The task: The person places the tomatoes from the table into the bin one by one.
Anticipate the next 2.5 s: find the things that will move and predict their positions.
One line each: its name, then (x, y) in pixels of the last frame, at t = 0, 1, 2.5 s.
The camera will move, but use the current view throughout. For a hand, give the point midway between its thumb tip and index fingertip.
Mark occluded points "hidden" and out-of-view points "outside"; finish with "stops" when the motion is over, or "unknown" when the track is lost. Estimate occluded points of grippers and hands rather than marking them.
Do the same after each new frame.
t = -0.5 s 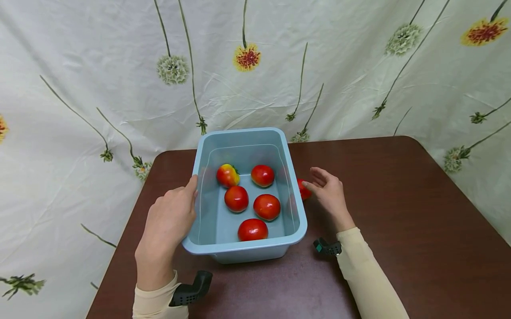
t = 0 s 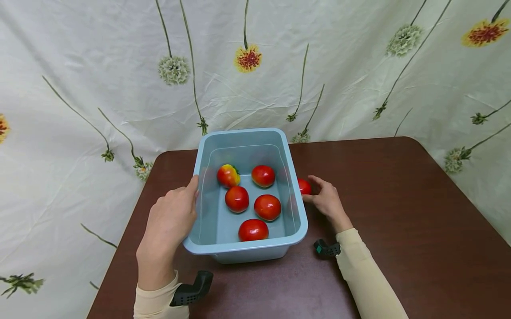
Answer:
red tomato: (304, 188) (306, 174) (301, 165)
right hand: (294, 186) (296, 174) (297, 163)

